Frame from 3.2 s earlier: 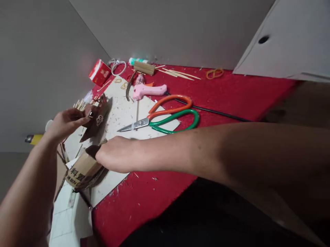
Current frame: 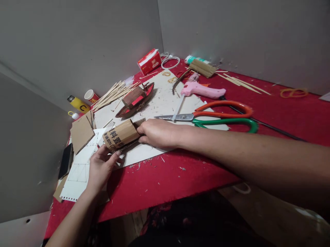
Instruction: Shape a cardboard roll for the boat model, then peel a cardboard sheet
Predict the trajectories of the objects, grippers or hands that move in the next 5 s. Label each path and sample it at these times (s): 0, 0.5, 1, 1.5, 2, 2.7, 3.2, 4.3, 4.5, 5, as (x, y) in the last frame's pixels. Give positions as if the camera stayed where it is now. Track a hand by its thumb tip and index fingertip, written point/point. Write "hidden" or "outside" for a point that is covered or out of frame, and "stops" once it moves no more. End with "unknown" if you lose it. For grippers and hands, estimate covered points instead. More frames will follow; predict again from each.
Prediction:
left hand: (122, 152)/(118, 144) (125, 152)/(120, 146) (124, 151)/(120, 145) (124, 154)/(121, 145) (122, 154)/(122, 145) stops
right hand: (141, 141)/(139, 140) (142, 141)/(140, 142) (142, 143)/(143, 147) (139, 146)/(145, 149) (131, 148)/(131, 145) (127, 147)/(129, 146) (131, 133)/(138, 131) (139, 107)/(138, 105) stops

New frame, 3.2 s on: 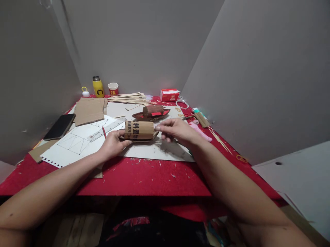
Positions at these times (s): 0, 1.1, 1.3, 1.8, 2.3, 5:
left hand: (131, 142)/(136, 136) (130, 142)/(136, 135) (130, 142)/(136, 136) (130, 143)/(136, 136) (130, 142)/(136, 136) (132, 138)/(130, 129)
right hand: (155, 128)/(156, 131) (158, 116)/(157, 114) (159, 115)/(157, 114) (158, 114)/(158, 115) (158, 113)/(157, 115) (146, 141)/(149, 141)

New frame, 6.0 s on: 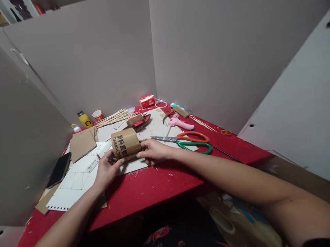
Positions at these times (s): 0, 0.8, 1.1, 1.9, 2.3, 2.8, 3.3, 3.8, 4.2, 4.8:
cardboard boat model with printed rolled canopy: (126, 144) (133, 149) (136, 154) (135, 156) (134, 160) stops
left hand: (125, 158)/(122, 151) (127, 164)/(128, 157) (127, 169)/(131, 161) (129, 168)/(131, 156) (129, 169)/(130, 159) (128, 173)/(131, 161) (127, 175)/(131, 163) (128, 174)/(130, 163) (128, 170)/(126, 160) (128, 172)/(130, 164)
right hand: (138, 157)/(136, 156) (140, 140)/(131, 136) (145, 146)/(138, 148) (146, 148)/(141, 151) (149, 154)/(144, 157) (146, 158)/(144, 161) (145, 160)/(142, 163) (145, 160)/(143, 163) (143, 159)/(143, 161) (142, 162)/(142, 162)

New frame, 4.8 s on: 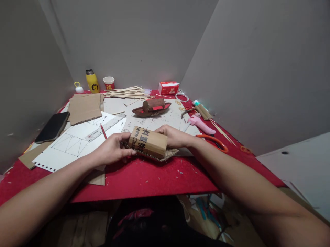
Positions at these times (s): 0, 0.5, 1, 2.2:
cardboard boat model with printed rolled canopy: (148, 143) (149, 142) (148, 143) (154, 150)
left hand: (138, 153)/(140, 145) (140, 152)/(141, 146) (138, 153)/(142, 142) (126, 143)/(133, 131)

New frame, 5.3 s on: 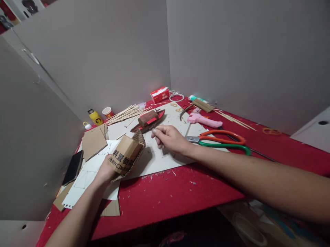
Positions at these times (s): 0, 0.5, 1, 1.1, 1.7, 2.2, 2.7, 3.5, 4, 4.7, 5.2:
cardboard boat model with printed rolled canopy: (125, 155) (126, 156) (126, 157) (127, 158) (129, 160) (129, 161) (131, 162) (132, 162) (136, 167) stops
small brown and red model boat: (148, 121) (148, 121) (148, 121) (148, 121) (148, 121) (148, 121) (148, 121) (148, 121) (148, 121) (147, 121) (155, 119)
right hand: (152, 130)/(153, 138) (155, 146)/(149, 150) (155, 146)/(146, 148) (155, 147)/(147, 149) (151, 143)/(148, 137) (154, 149)/(151, 150) (156, 151)/(152, 152) (152, 149)/(150, 152) (156, 150)/(154, 154) (136, 135)/(137, 131) (158, 124)/(160, 122)

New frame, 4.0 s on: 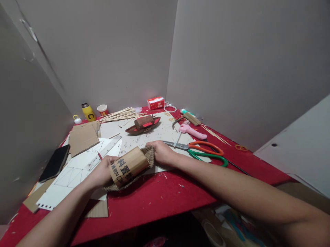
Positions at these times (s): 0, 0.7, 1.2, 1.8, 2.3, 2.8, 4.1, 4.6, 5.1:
cardboard boat model with printed rolled canopy: (129, 167) (130, 167) (131, 168) (132, 168) (132, 169) (131, 168) (123, 173) (137, 177) (141, 184)
small brown and red model boat: (144, 124) (144, 124) (153, 123) (150, 126) (143, 124) (140, 125) stops
left hand: (128, 173)/(129, 173) (125, 173)/(126, 176) (125, 175)/(129, 176) (125, 176)/(128, 177) (126, 175)/(130, 177) (126, 175)/(130, 176) (127, 182)/(126, 176) (135, 183)/(142, 172) (134, 185)/(143, 184)
right hand: (149, 153)/(147, 156) (131, 135)/(132, 132) (157, 128)/(158, 126) (161, 127)/(158, 131) (144, 136)/(144, 130) (156, 134)/(159, 141) (155, 135)/(152, 136) (157, 167)/(148, 157) (157, 170)/(149, 176)

